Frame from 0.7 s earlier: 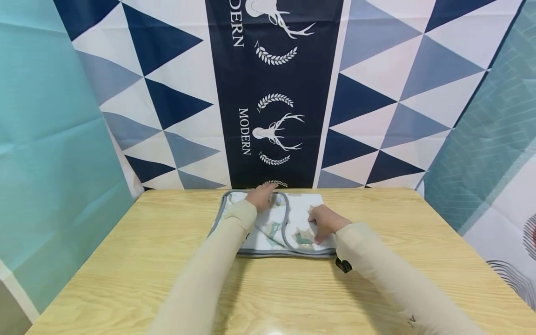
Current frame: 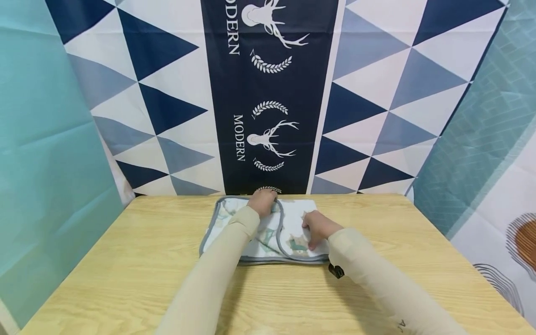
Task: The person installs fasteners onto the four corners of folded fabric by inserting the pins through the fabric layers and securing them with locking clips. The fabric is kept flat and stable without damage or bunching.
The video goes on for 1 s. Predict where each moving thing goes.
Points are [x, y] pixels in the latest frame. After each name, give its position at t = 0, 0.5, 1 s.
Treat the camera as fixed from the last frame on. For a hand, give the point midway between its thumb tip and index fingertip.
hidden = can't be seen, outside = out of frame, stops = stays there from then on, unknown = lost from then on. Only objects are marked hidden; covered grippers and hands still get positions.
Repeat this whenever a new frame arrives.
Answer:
left hand: [282, 202] [264, 207] unknown

